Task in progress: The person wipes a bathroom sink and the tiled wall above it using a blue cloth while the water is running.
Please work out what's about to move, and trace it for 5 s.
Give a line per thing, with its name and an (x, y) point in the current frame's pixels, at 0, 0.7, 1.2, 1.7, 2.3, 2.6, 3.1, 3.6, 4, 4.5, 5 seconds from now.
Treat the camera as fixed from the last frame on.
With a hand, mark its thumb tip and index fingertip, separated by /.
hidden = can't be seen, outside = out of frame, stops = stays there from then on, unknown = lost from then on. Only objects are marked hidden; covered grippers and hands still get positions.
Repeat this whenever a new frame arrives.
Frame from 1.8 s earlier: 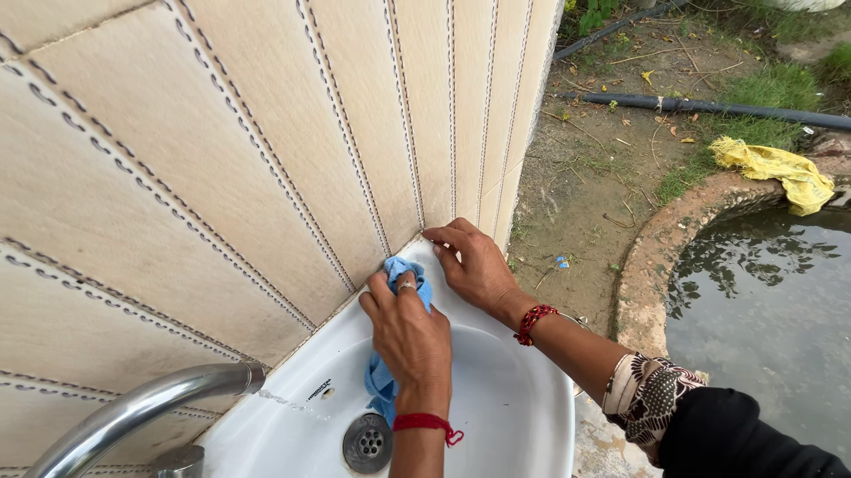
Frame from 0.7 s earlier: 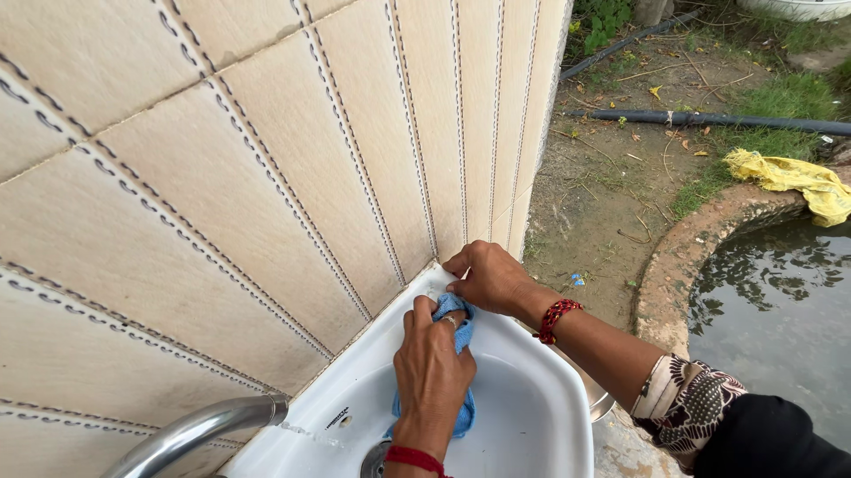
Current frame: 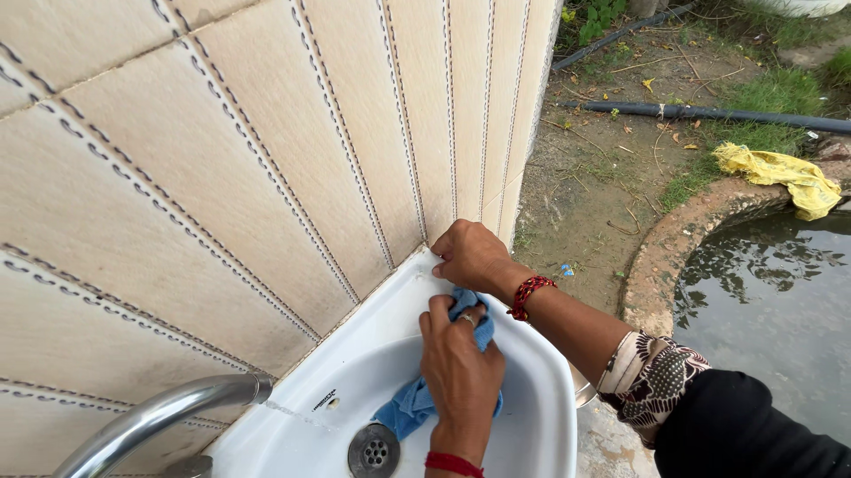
blue cloth: (439, 372) (467, 414) (466, 420) (456, 416) (495, 411) (483, 396) (446, 470) (432, 441) outside outside (451, 457)
left hand: (484, 345)/(478, 313) (547, 396)/(547, 367) (545, 388)/(541, 356) (535, 367)/(535, 343) (505, 352)/(499, 339) (448, 349)/(446, 319) (392, 419)/(400, 406) (378, 429)/(385, 418) (386, 443)/(391, 439) outside (378, 445)/(383, 436)
right hand: (441, 273)/(454, 269) (441, 268)/(448, 263) (501, 305)/(477, 291) (509, 306)/(490, 295) (500, 311)/(479, 291) (471, 357)/(440, 301) outside/(426, 476) (438, 436)/(407, 415) outside (377, 464)/(364, 452) (436, 436)/(427, 418)

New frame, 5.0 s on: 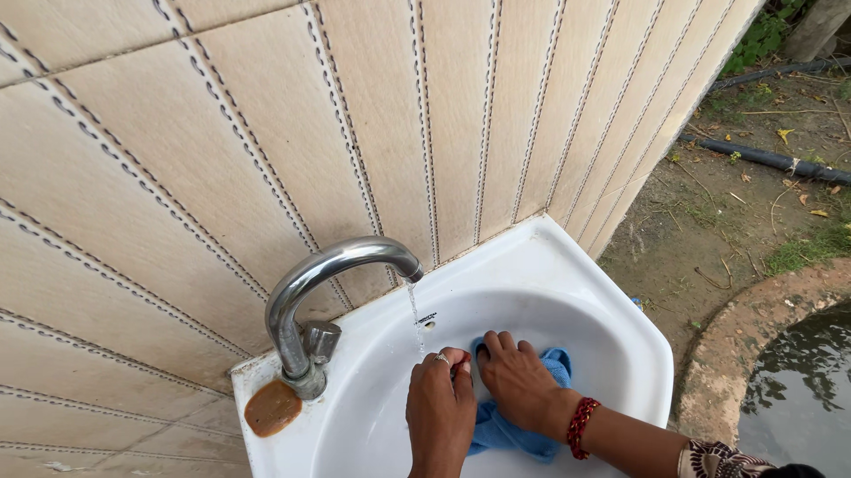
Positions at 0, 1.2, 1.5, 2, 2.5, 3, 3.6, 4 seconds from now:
blue cloth: (512, 405) (509, 445) (499, 421) (500, 423) (509, 425) (507, 414) (523, 365) (540, 358)
left hand: (463, 364)/(466, 360) (444, 365)/(451, 363) (439, 365)/(447, 362) (438, 361)/(446, 359) (440, 357)/(448, 354) (459, 349)/(465, 345) (480, 304)/(476, 262) (476, 285)/(477, 279)
right hand: (504, 382)/(497, 366) (522, 424)/(494, 429) (500, 388)/(482, 378) (503, 394)/(493, 385) (523, 399)/(526, 398) (516, 399)/(514, 378) (508, 308)/(496, 273) (557, 321)/(550, 307)

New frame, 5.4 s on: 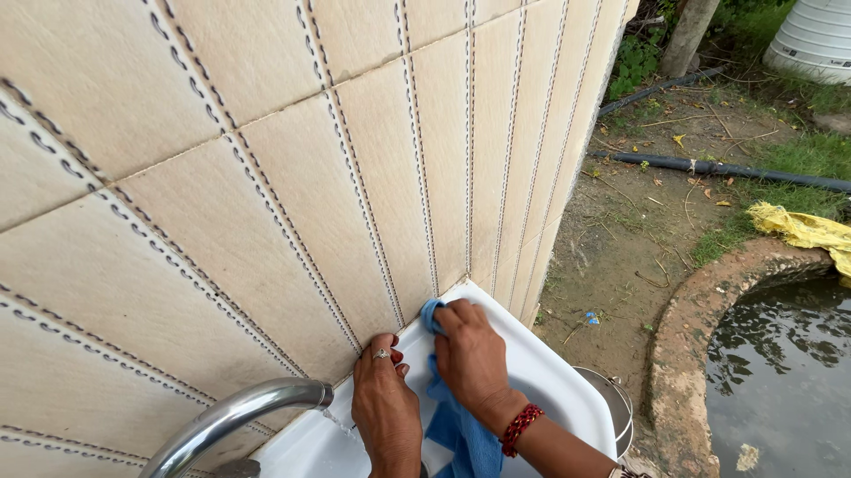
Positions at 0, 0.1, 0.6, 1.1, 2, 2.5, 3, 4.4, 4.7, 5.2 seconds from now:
blue cloth: (459, 412) (453, 416) (470, 385) (468, 390) (466, 424) (464, 427) (472, 407) (464, 431) (475, 404) (468, 418)
left hand: (397, 375)/(391, 343) (397, 374)/(392, 343) (393, 379)/(390, 346) (394, 374)/(399, 336) (398, 383)/(410, 335) stops
right hand: (444, 338)/(436, 318) (425, 363)/(418, 351) (479, 308)/(477, 301) (478, 316)/(471, 296) (461, 354)/(441, 342) (462, 363)/(444, 349) (482, 342)/(471, 333) (452, 372)/(435, 356) (483, 334)/(467, 322) (479, 353)/(467, 325)

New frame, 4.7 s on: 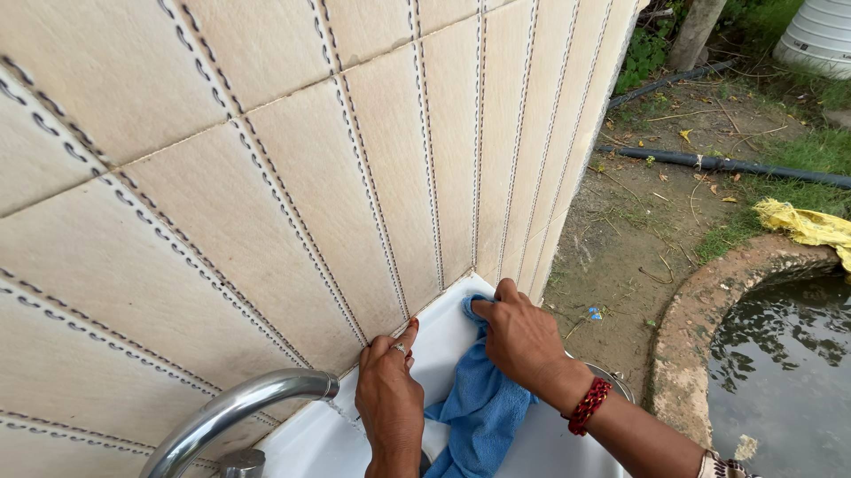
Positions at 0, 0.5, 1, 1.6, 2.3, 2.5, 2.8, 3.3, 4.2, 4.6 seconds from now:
blue cloth: (481, 396) (474, 409) (465, 440) (367, 385) (400, 437) (401, 432) (395, 430) (410, 424) (350, 296) (272, 321)
left hand: (401, 369)/(414, 326) (409, 368)/(414, 324) (365, 467)/(354, 421) (343, 473)/(324, 434) (339, 474)/(315, 434) (336, 472)/(312, 431) (336, 468)/(315, 436) (335, 465)/(306, 427) (397, 381)/(394, 368) (383, 365)/(360, 335)
right hand: (491, 325)/(475, 313) (487, 345)/(475, 317) (426, 373)/(410, 353) (342, 313)/(331, 293) (346, 406)/(322, 398) (353, 414)/(326, 406) (331, 434)/(301, 435) (380, 398)/(365, 401) (235, 247)/(260, 250) (231, 257)/(233, 250)

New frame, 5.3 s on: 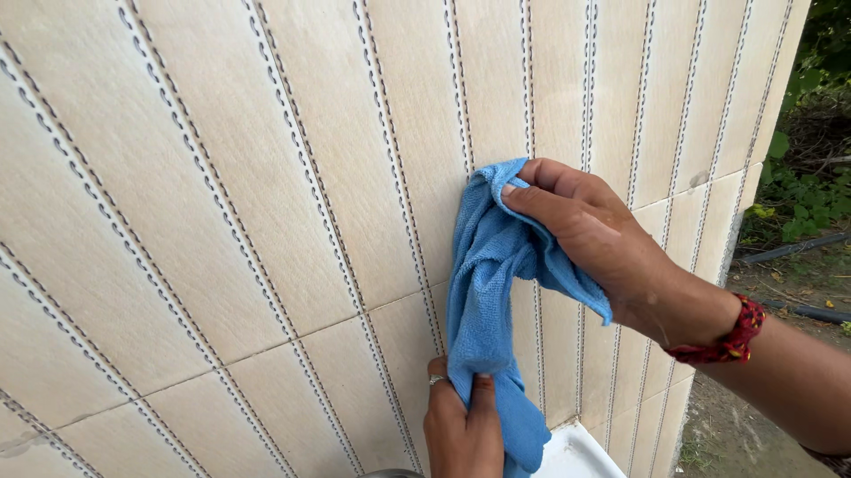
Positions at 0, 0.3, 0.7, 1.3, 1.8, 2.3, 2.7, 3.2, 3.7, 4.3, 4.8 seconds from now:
blue cloth: (495, 285) (501, 277) (418, 262) (560, 147) (494, 209) (204, 298) outside outside (309, 255) (535, 248) (502, 126)
left hand: (485, 367)/(470, 354) (490, 290)/(490, 272) (403, 240)/(393, 202) (333, 230)/(288, 151) (275, 260)/(227, 173) (85, 293)/outside (59, 288)/outside (52, 288)/outside (190, 266)/(95, 189) (334, 236)/(301, 150) (281, 134)/outside
right hand: (507, 192)/(491, 199) (463, 378)/(503, 292) (360, 298)/(376, 237) (536, 139)/(584, 116) (484, 203)/(510, 146) (201, 311)/(171, 298) outside outside (300, 258)/(303, 183) (510, 257)/(539, 220) (527, 130)/(536, 40)

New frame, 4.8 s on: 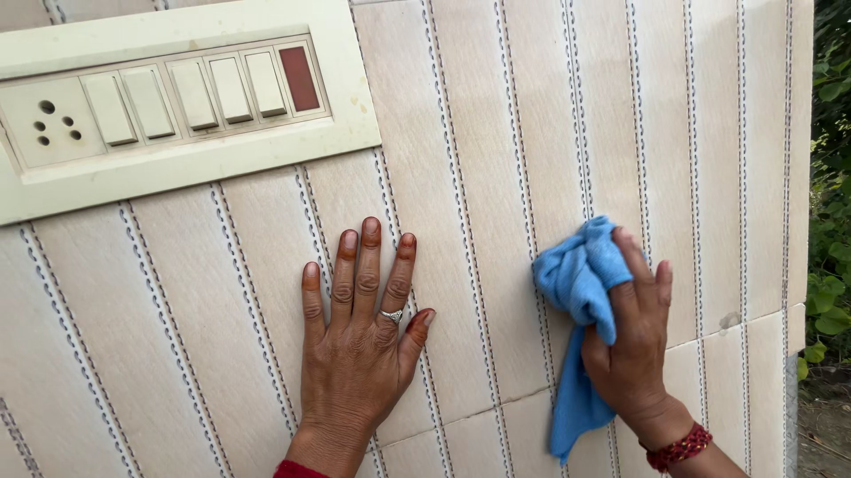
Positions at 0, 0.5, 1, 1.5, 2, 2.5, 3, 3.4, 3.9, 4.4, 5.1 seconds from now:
blue cloth: (582, 305) (521, 241) (569, 329) (717, 365) (610, 303) outside (409, 328) (313, 294) outside (403, 275) (599, 238)
left hand: (435, 315)/(410, 243) (437, 297)/(406, 225) (516, 294)/(517, 225) (525, 311)/(526, 245) (400, 374)/(362, 308) (393, 426)/(355, 371) (317, 406)/(254, 368) (173, 419)/(155, 367) (128, 444)/(116, 412) (242, 399)/(165, 381) (442, 372)/(405, 309)
right hand: (602, 309)/(606, 251) (532, 242)/(525, 204) (555, 356)/(581, 311) (694, 354)/(731, 338) (606, 303)/(611, 256) outside (416, 341)/(388, 308) (314, 302)/(263, 297) outside (403, 286)/(378, 260) (591, 237)/(593, 210)

